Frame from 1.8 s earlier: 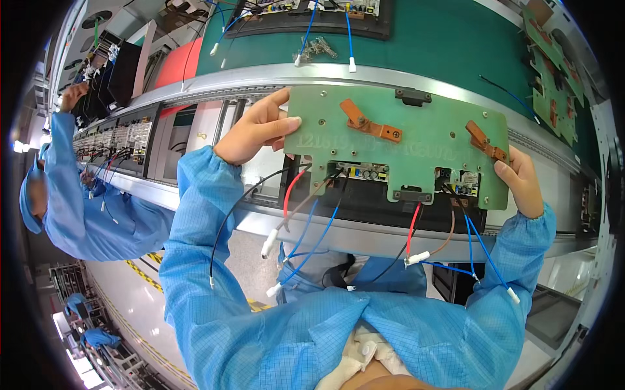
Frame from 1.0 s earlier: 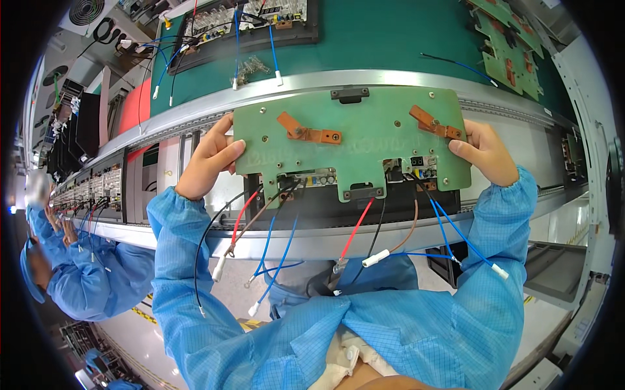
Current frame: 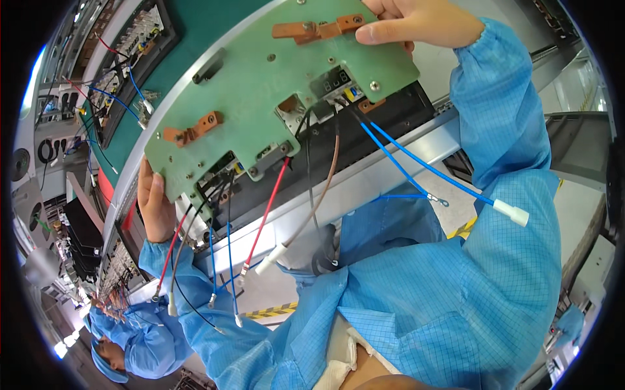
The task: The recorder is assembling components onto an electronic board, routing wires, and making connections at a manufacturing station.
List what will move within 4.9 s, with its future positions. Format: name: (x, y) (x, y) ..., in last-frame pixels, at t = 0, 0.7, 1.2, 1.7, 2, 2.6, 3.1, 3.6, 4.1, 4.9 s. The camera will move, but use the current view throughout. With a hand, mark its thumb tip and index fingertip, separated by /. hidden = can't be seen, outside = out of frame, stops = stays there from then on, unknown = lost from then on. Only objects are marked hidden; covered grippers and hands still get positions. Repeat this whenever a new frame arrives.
green fixture plate with brown latches: (256, 97) (285, 81) (288, 84) (287, 89) (277, 104) (303, 97) (306, 95) (306, 95) (305, 97) (311, 83)
left hand: (157, 175)/(156, 145) (165, 152)/(167, 125) (180, 155)/(179, 126) (175, 172)/(172, 140) (176, 183)/(168, 150) (195, 173)/(186, 139) (196, 170)/(188, 138) (198, 170)/(190, 139) (197, 172)/(192, 139) (209, 156)/(208, 122)
right hand: (359, 39)/(367, 45) (409, 22)/(387, 12) (397, 38)/(376, 16) (387, 55)/(362, 33) (372, 59)/(348, 45) (388, 54)/(374, 36) (388, 54)/(374, 37) (389, 55)/(372, 38) (387, 58)/(368, 40) (400, 42)/(381, 28)

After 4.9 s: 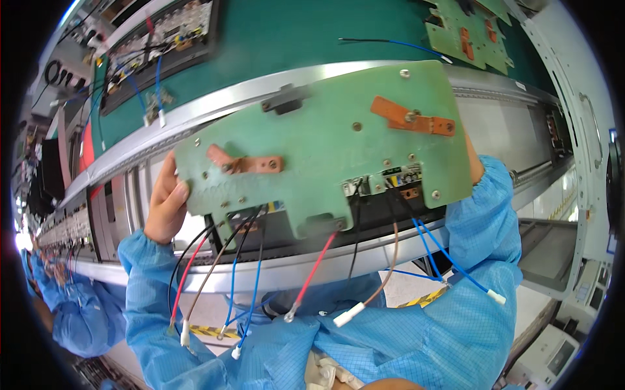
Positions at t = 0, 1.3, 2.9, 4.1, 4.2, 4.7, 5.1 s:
green fixture plate with brown latches: (312, 151) (310, 147) (313, 157) (346, 150) (348, 151) (374, 158) (379, 161)
left hand: (186, 187)/(192, 142) (184, 172)/(186, 138) (198, 168)/(196, 122) (249, 117)/(243, 110) (249, 117)/(244, 108) (267, 154)/(274, 134) (271, 147)/(265, 138)
right hand: (413, 140)/(400, 115) (426, 105)/(411, 115) unknown

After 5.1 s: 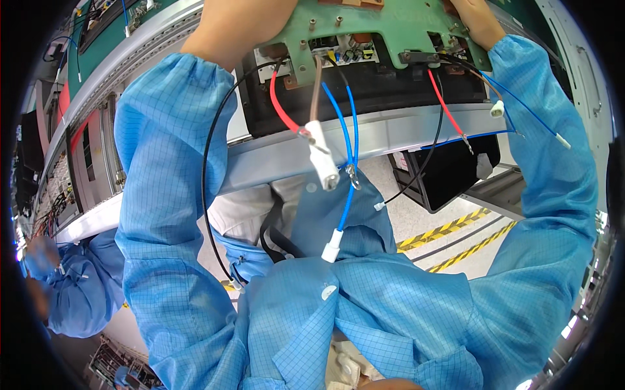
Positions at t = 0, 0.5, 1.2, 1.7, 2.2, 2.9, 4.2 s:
green fixture plate with brown latches: (395, 19) (391, 12) (376, 13) (358, 7) (373, 5) outside (357, 8)

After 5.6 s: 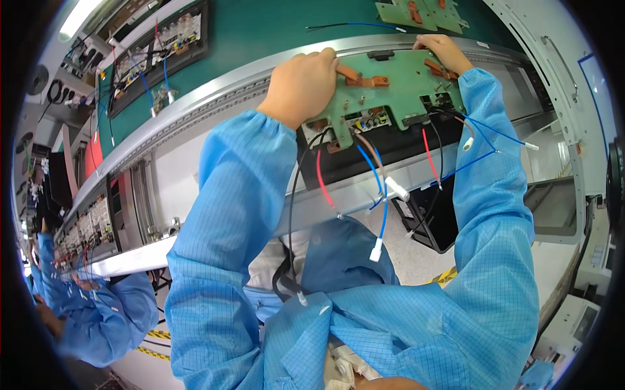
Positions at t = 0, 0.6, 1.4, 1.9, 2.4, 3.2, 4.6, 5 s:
green fixture plate with brown latches: (389, 84) (382, 80) hidden hidden (296, 123) (307, 136) (355, 118) (405, 139)
left hand: (335, 63)/(325, 66) (329, 62)/(321, 60) (260, 50)/(262, 43) (213, 73)/(216, 58) (201, 100)/(205, 91) (233, 122)/(230, 113) (280, 102)/(286, 86) (316, 102)/(327, 77)
right hand: (417, 37)/(418, 50) (411, 35)/(407, 44) outside/(390, 0) unknown

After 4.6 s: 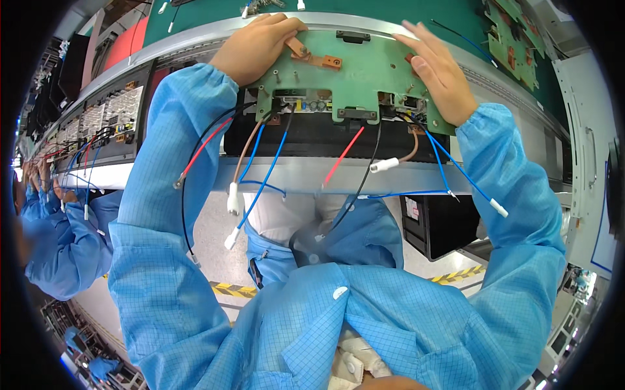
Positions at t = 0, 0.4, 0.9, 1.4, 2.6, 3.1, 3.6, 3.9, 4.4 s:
green fixture plate with brown latches: (353, 73) (391, 102) (369, 85) (383, 97) (381, 92) (367, 92) (381, 82) (359, 66) (359, 66)
bunch of colored wires with white connectors: (415, 156) (415, 156) (415, 156) (415, 156) (415, 156) (415, 156) (415, 156) (437, 139) (404, 144)
left hand: (289, 37)/(301, 27) (320, 39)/(339, 24) (308, 43)/(324, 33) (319, 43)/(336, 22) (324, 42)/(330, 39) (309, 46)/(317, 43) (310, 57)/(323, 45) (228, 69)/(255, 48) (332, 159)/(359, 139)
right hand: (418, 59)/(402, 39) (472, 89)/(439, 62) (449, 72)/(415, 59) (455, 86)/(430, 66) (449, 81)/(428, 66) (442, 83)/(420, 67) (461, 96)/(452, 75) (450, 146)/(447, 117) (400, 140)/(404, 128)

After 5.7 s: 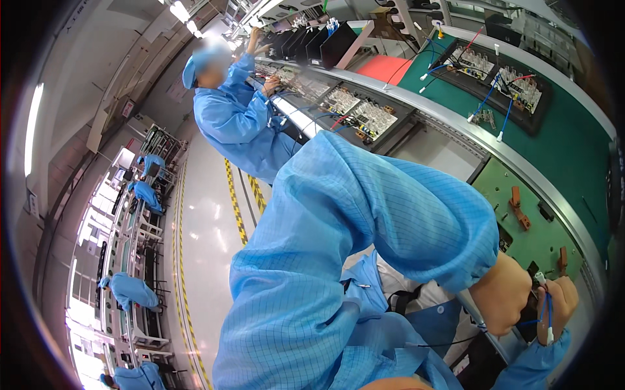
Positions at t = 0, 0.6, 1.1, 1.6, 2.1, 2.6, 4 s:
bunch of colored wires with white connectors: (545, 297) (549, 289) (554, 288) (552, 292) (552, 283) (561, 290) (559, 292)
left hand: (495, 317)/(499, 308) (487, 298)/(496, 300) (519, 281)/(524, 278) (499, 300)/(505, 297) (537, 276)/(547, 262) (544, 265)/(562, 258) (572, 302)/(569, 290)
right hand: (541, 287)/(547, 284) (533, 289)/(543, 286) (535, 286)/(542, 282) (535, 288)/(542, 283) (538, 283)/(544, 275) (551, 275)/(551, 272) (551, 285)/(548, 287)

